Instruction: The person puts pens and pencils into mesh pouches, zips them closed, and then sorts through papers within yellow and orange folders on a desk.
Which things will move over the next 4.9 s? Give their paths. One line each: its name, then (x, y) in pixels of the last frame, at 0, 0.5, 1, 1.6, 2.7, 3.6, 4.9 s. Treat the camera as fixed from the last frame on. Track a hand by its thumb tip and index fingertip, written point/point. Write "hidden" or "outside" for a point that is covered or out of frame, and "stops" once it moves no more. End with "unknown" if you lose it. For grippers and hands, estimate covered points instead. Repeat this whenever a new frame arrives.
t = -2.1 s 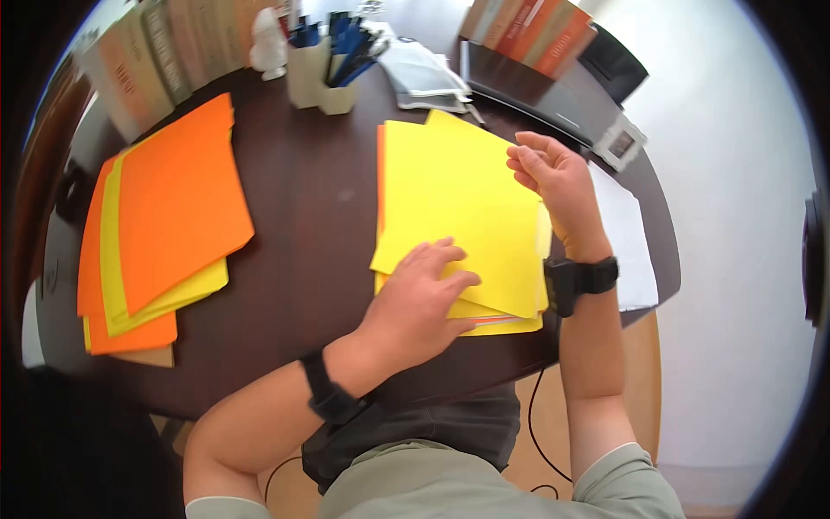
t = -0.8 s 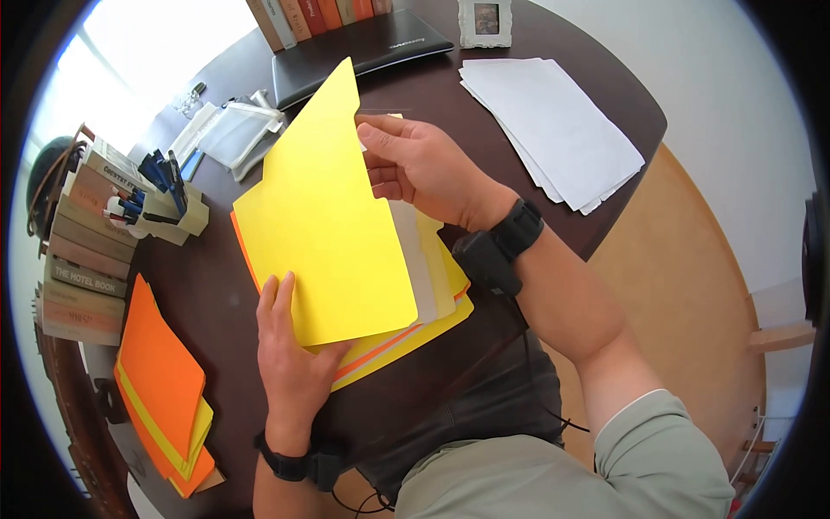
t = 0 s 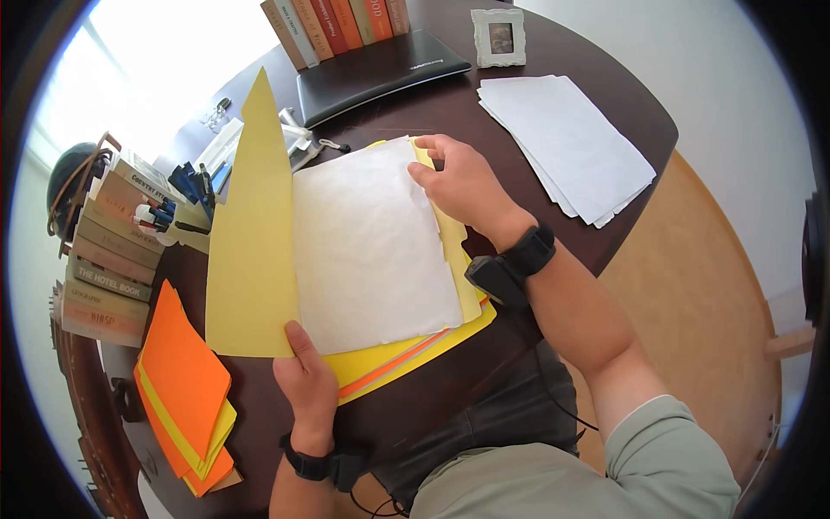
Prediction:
yellow folder: (279, 253) (278, 251) (272, 235) (350, 245) (371, 248) (323, 199) (188, 385)
white paper sheets: (370, 249) (367, 248) (369, 243) (516, 123) (568, 139) stops
left hand: (292, 324)/(301, 314) (289, 323)/(302, 316) (284, 321)/(300, 310) (286, 324)/(310, 315) (302, 323)/(296, 295) (377, 349)/(309, 299) (398, 370)/(344, 315)
right hand: (413, 166)/(423, 142) (393, 169)/(408, 160) (408, 257)/(395, 218) (584, 119)/(579, 112) (508, 157)/(506, 133) (455, 173)/(444, 152) (293, 205)/(293, 179)

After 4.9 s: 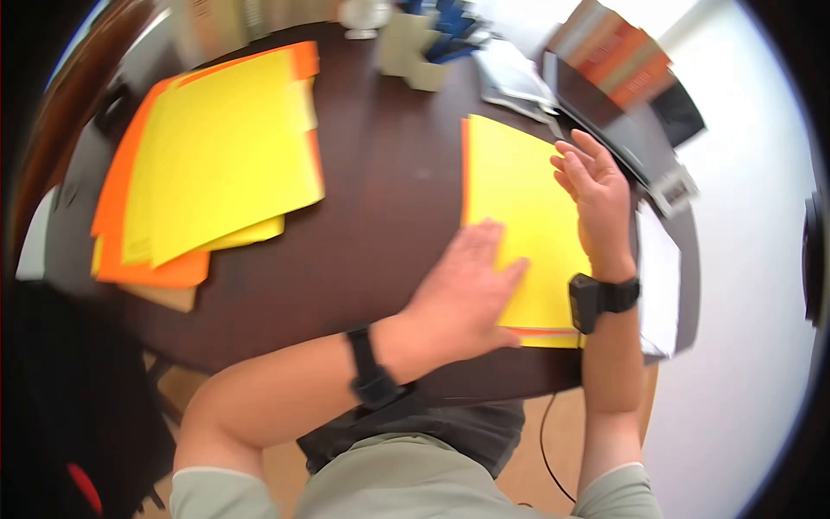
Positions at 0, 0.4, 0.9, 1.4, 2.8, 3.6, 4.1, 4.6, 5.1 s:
yellow folder: (521, 221) (521, 221) (529, 223) (522, 214) (495, 149) (501, 144) (498, 139) (495, 156) (525, 184)
white paper sheets: hidden hidden hidden hidden (528, 224) (525, 224) (526, 216) (551, 196) (617, 216)
left hand: (514, 334)/(523, 259) (507, 327)/(524, 255) (509, 315)/(520, 263) (505, 310)/(523, 257) (508, 246)/(494, 232) (514, 247)/(500, 233) (506, 243)/(495, 232) (501, 244)/(499, 214) (513, 249)/(515, 214)
right hand: (570, 155)/(570, 136) (606, 200)/(614, 189) (612, 197)/(613, 189) (595, 205)/(593, 193) (603, 196)/(600, 188) (588, 200)/(592, 182) (587, 220)/(588, 216) (598, 208)/(600, 206) (657, 238)/(660, 231)

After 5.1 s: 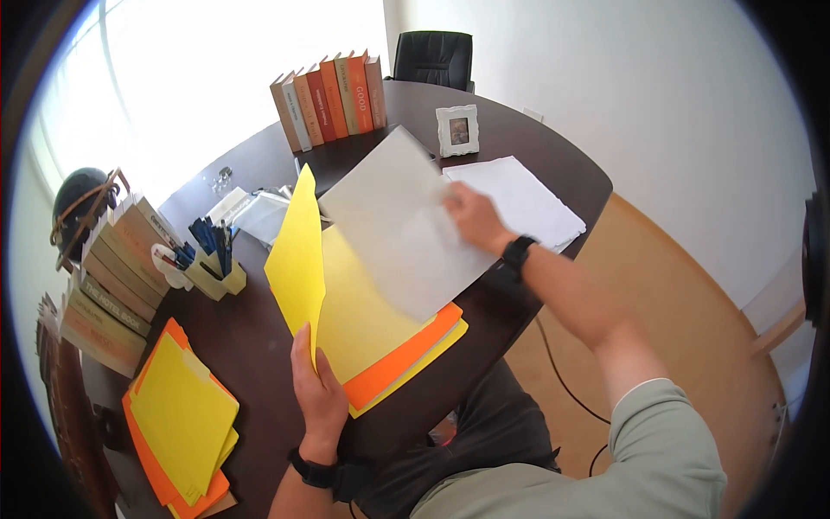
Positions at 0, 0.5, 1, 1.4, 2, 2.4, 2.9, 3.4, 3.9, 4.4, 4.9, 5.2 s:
yellow folder: (324, 288) (334, 290) (334, 280) (346, 281) (354, 288) (346, 264) (310, 216) (191, 352) (206, 399) stops
white paper sheets: (409, 223) (504, 202) (510, 207) stops
orange folder: (402, 359) (402, 359) (402, 359) (402, 359) (402, 359) (402, 359) (402, 359) (402, 359) (402, 359) (402, 359) (356, 302) (356, 298)
left hand: (320, 350)/(310, 328) (322, 351)/(309, 326) (331, 356)/(311, 325) (343, 362)/(321, 329) (361, 366)/(337, 335) (362, 363)/(328, 332) (370, 364)/(318, 328) (393, 381)/(344, 337) (393, 391)/(352, 342) (381, 384)/(347, 341) (359, 370)/(345, 340) (361, 371)/(343, 340)
right hand: (446, 199)/(447, 189) (536, 185)/(538, 168) (433, 206)/(436, 189) (384, 257)/(384, 241) (392, 248)/(380, 250) (393, 259)/(379, 254) (379, 236)/(364, 230) (199, 342)/(197, 332) (297, 265)/(299, 250) (377, 230)/(377, 217) (377, 233)/(377, 225) (376, 238)/(379, 225)

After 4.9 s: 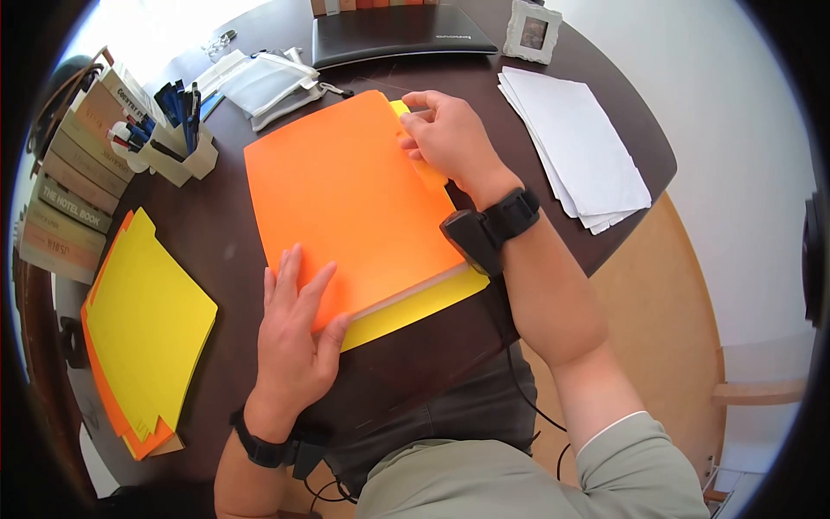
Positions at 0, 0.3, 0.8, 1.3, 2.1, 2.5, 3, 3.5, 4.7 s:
orange folder: (353, 214) (352, 208) (361, 207) (323, 195) (268, 195) (278, 182) (346, 200) stops
white paper sheets: hidden hidden hidden (394, 247) (355, 208) (351, 218) (527, 112) (582, 135) (578, 143)
left hand: (339, 318)/(326, 268) (342, 316)/(323, 267) (352, 325)/(316, 258) (313, 290)/(292, 243) (287, 285)/(278, 263) (288, 282)/(281, 250) (299, 286)/(284, 243) (304, 286)/(287, 243) (316, 298)/(301, 247)
right hand: (405, 118)/(407, 108) (402, 125)/(409, 109) (394, 116)/(390, 117) (382, 101)/(361, 121) (377, 134)/(390, 116) (378, 193)/(355, 164) (573, 124)/(575, 110) (622, 138)/(627, 111) (439, 192)/(449, 155)

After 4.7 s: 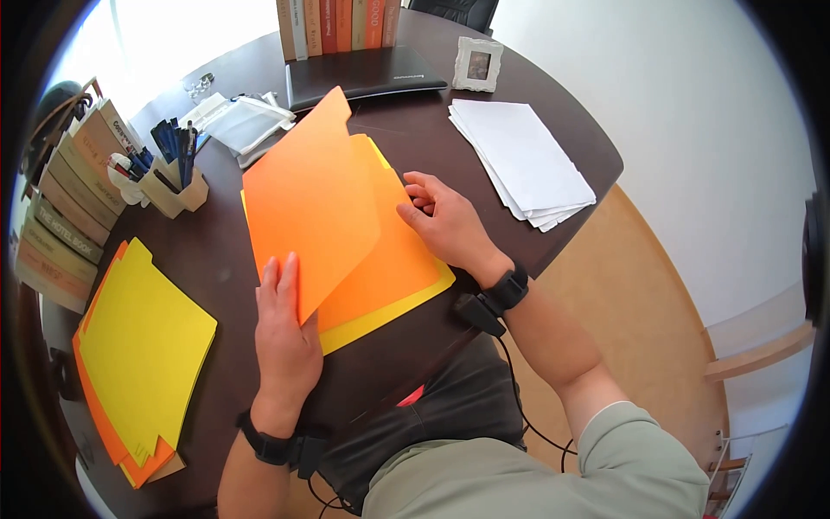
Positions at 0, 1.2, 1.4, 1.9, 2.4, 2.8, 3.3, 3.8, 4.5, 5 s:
orange folder: (331, 221) (124, 205) (97, 317) (160, 328) stops
yellow folder: (389, 313) (389, 313) (389, 313) (389, 313) (342, 226) (353, 216) (384, 210) (343, 161) (101, 362) (128, 348)
left hand: (309, 303)/(294, 259) (367, 343)/(314, 273) (368, 348)/(314, 278) (361, 333)/(325, 280) (316, 299)/(317, 276) (289, 294)/(292, 284) (355, 311)/(321, 271) (259, 304)/(205, 272) (122, 451)/(99, 430) (133, 404)/(114, 396)
right hand: (403, 208)/(410, 178) (233, 138)/(232, 136) (150, 256)/(149, 239) (233, 235)/(234, 217) (411, 154)/(412, 143) (391, 164)/(391, 159) (383, 189)/(365, 184) (396, 177)/(359, 158) (344, 254)/(330, 255) (342, 242)/(331, 238)

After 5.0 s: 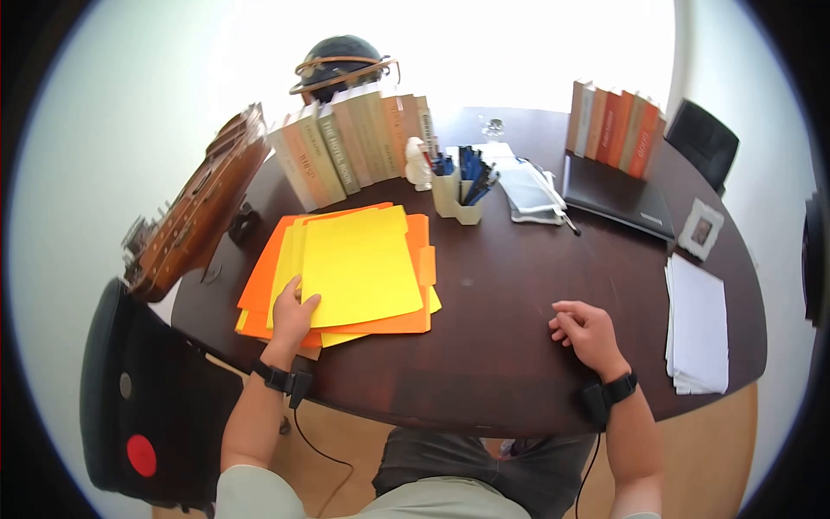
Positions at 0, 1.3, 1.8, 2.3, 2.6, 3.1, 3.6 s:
orange folder: (420, 272) (342, 320) (327, 326) (338, 319) (338, 318) hidden hidden
yellow folder: (357, 266) (317, 266) (312, 271) (311, 276) (312, 278) (309, 283) (341, 269)
stack of orange and yellow folders: (285, 283) (287, 301) (286, 306) (295, 311) (299, 313) (295, 309) (326, 283)
left hand: (318, 296)/(302, 278) (257, 305)/(246, 296) (253, 304)/(247, 297) (262, 311)/(250, 303) (261, 309)/(246, 300) (260, 304)/(246, 304) (265, 304)/(254, 302)
right hand: (562, 316)/(555, 309) (348, 304)/(351, 270) (339, 313)/(336, 284) (330, 301)/(341, 277) (336, 305)/(346, 265) (339, 315)/(347, 276) (342, 314)/(351, 284)

